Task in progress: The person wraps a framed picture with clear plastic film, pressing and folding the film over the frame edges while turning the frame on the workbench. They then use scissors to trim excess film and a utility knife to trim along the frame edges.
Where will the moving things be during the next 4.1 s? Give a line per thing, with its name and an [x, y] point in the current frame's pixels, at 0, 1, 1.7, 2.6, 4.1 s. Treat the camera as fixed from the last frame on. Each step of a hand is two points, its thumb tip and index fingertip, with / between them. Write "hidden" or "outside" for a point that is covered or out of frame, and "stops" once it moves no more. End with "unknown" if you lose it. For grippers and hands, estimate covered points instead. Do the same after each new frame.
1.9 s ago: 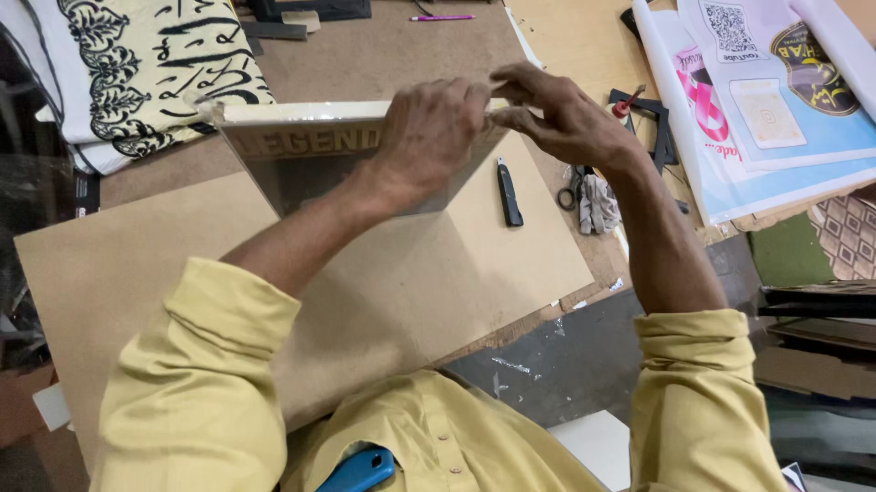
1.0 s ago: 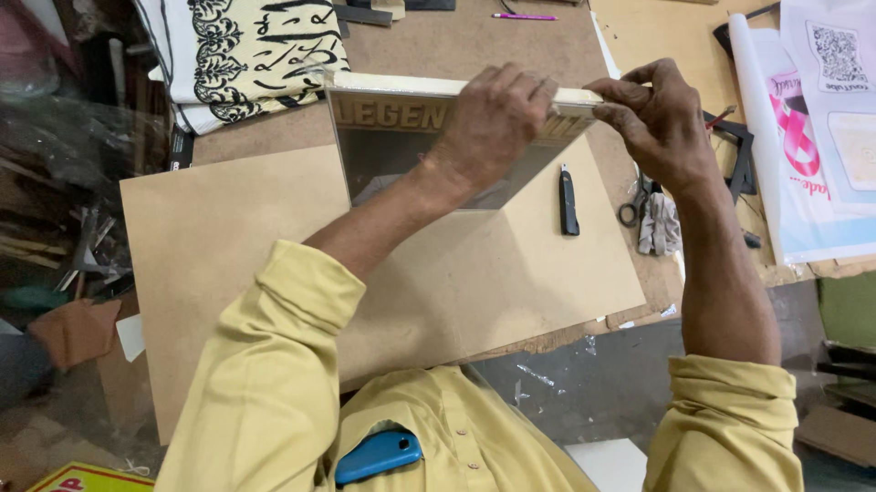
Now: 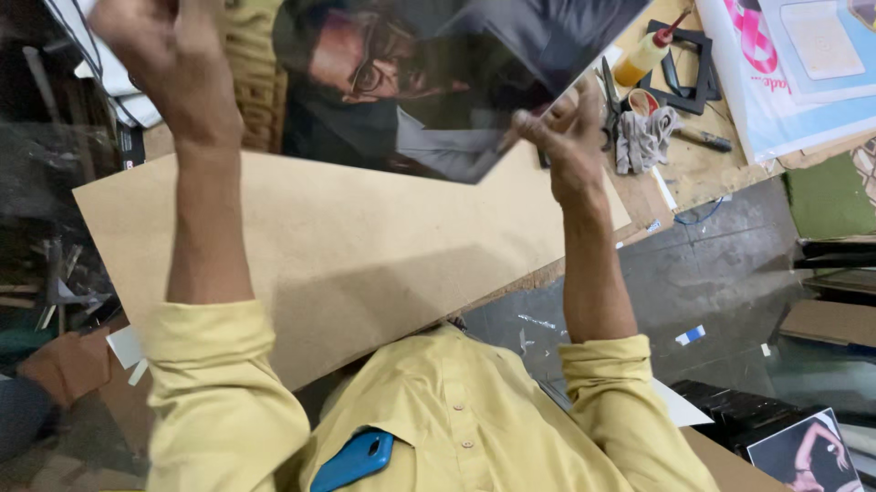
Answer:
film-wrapped framed portrait: [418, 68] [406, 207] [406, 211] [402, 202] [400, 207]
right hand: [515, 120]/[561, 78] [480, 271]/[461, 217] [460, 284]/[466, 239] [450, 285]/[444, 243] [494, 274]/[485, 252]

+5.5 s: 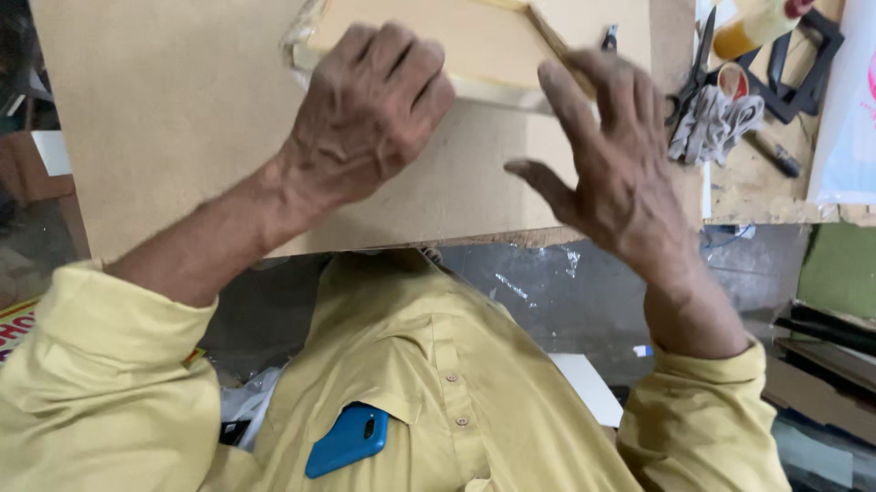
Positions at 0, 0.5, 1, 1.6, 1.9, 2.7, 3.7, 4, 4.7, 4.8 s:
film-wrapped framed portrait: [458, 41] outside outside outside outside [422, 88] [430, 101] [435, 102] [428, 119] [428, 117]

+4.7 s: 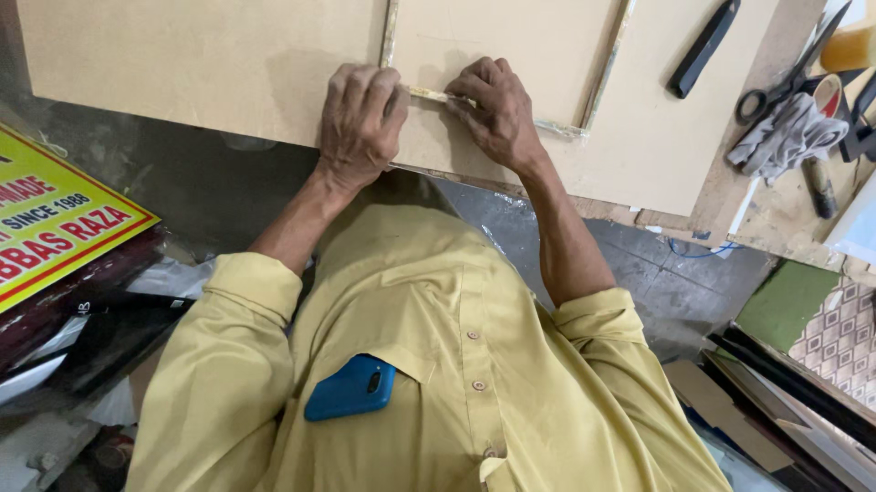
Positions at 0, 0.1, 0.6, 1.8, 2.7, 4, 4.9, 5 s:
film-wrapped framed portrait: [502, 25] [504, 22] [509, 10] outside outside outside outside outside
left hand: [407, 102]/[400, 81] [397, 107]/[394, 94] [422, 104]/[421, 83] outside [438, 88]/[431, 89] [402, 95]/[393, 78] [396, 87]/[379, 69] [394, 79]/[380, 61]
right hand: [452, 105]/[454, 91] [452, 101]/[454, 92] [463, 106]/[452, 82] outside [465, 50]/[484, 15] [422, 98]/[414, 84] [417, 82]/[421, 75] [419, 74]/[423, 36]

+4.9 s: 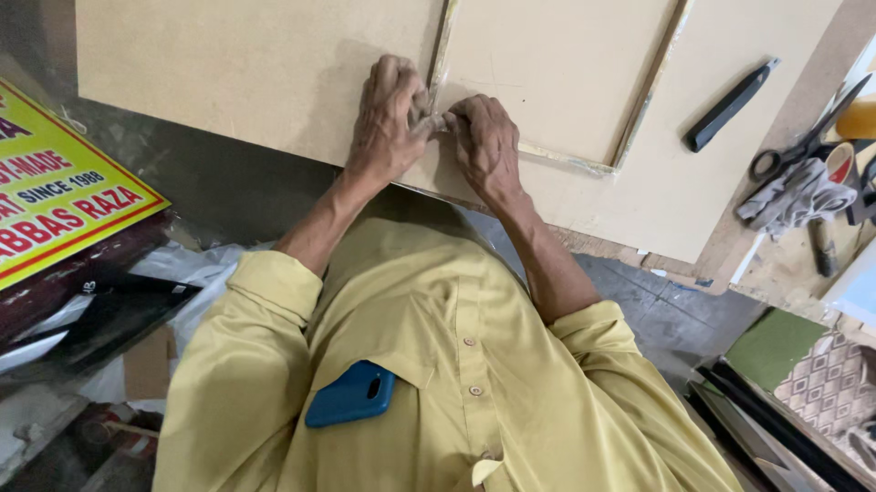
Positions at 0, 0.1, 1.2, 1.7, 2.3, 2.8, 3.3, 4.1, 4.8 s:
film-wrapped framed portrait: [550, 48] [557, 44] [543, 51] [545, 53] [550, 46] outside outside outside [526, 1]
left hand: [432, 120]/[419, 103] [431, 111]/[420, 94] [568, 156]/[557, 154] [563, 160]/[566, 161] [565, 149]/[573, 146] outside outside outside [554, 141]/[547, 139]
right hand: [453, 115]/[457, 110] [454, 108]/[464, 74] [587, 192]/[612, 172] [594, 195]/[600, 176] [599, 193]/[602, 177] [852, 54]/[871, 53] outside outside [569, 153]/[583, 150]

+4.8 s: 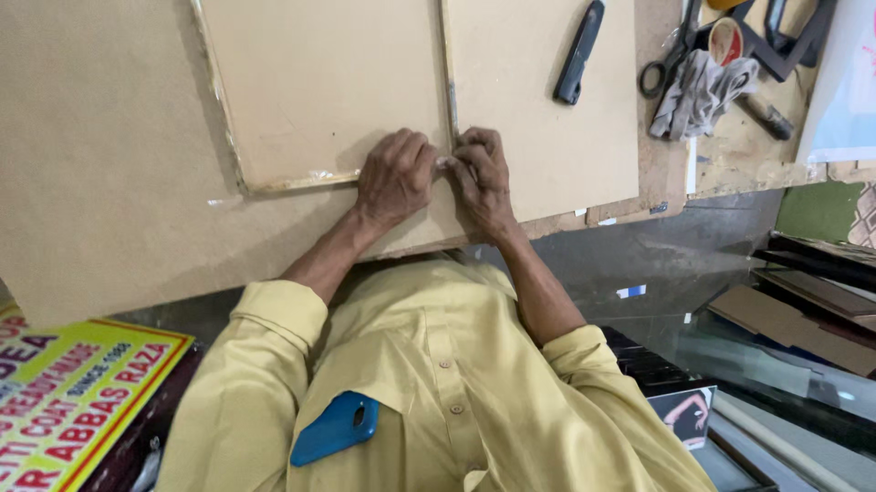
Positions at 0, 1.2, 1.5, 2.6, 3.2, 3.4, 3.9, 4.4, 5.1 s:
film-wrapped framed portrait: [333, 61] [321, 61] [327, 84] [324, 67] [325, 64] [319, 52] [333, 48] [319, 37] [337, 69]
grey-white cloth rag: [702, 93] [726, 81] [586, 195] [491, 202] [436, 211] [408, 206] [364, 211] [323, 199] [378, 200]
left hand: [432, 159]/[425, 160] [453, 189]/[440, 150] [454, 192]/[440, 146] [412, 228]/[360, 152] [363, 234]/[297, 157] [360, 230]/[288, 157] [323, 231]/[247, 157] [286, 218]/[238, 100] [293, 223]/[257, 112]
right hand: [453, 161]/[462, 154] [704, 93]/[710, 106] [536, 178]/[543, 149] [429, 163]/[433, 160] [374, 162]/[370, 164] [358, 171]/[346, 163] [314, 165]/[316, 159] [302, 171]/[298, 171] [305, 177]/[305, 178]

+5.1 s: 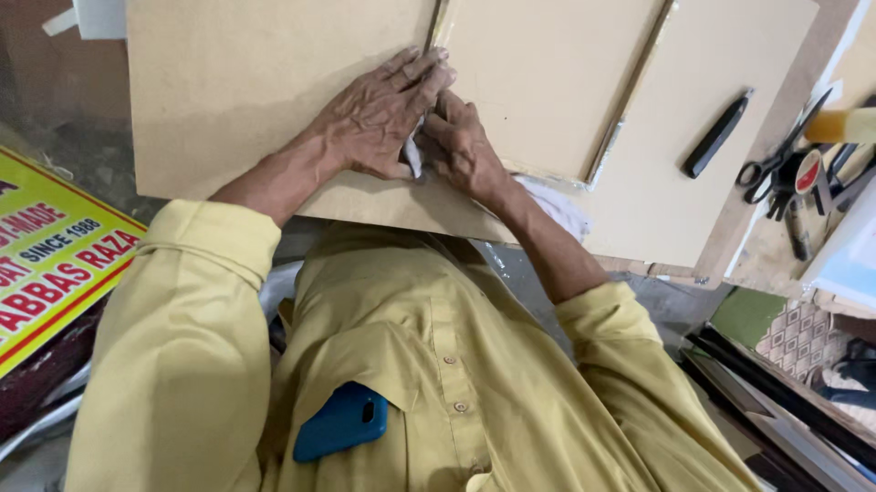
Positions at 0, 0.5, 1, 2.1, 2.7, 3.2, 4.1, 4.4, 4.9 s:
film-wrapped framed portrait: [545, 66] [529, 73] [542, 50] outside [564, 48] [644, 249] [644, 266] [702, 257] [714, 260]
grey-white cloth rag: [527, 194] [547, 196] [688, 261] outside outside stops
black metal scissors: [780, 154] [780, 154] [780, 154] [780, 154] [787, 153] [729, 210] [642, 379] [654, 346] [690, 333]
left hand: [420, 180]/[450, 70] [415, 189]/[447, 75] [453, 185]/[480, 102] outside [532, 35]/outside [630, 324]/[621, 291] [713, 296]/[701, 299] [750, 284]/[765, 264] [784, 290]/[789, 287]
right hand: [453, 144]/[454, 145] [486, 161]/[489, 162] [555, 206]/[568, 197] [768, 212]/[788, 202] [743, 188]/[762, 175] [707, 211]/[704, 216] [568, 418]/[617, 399] [574, 382]/[624, 370] [602, 360]/[642, 380]

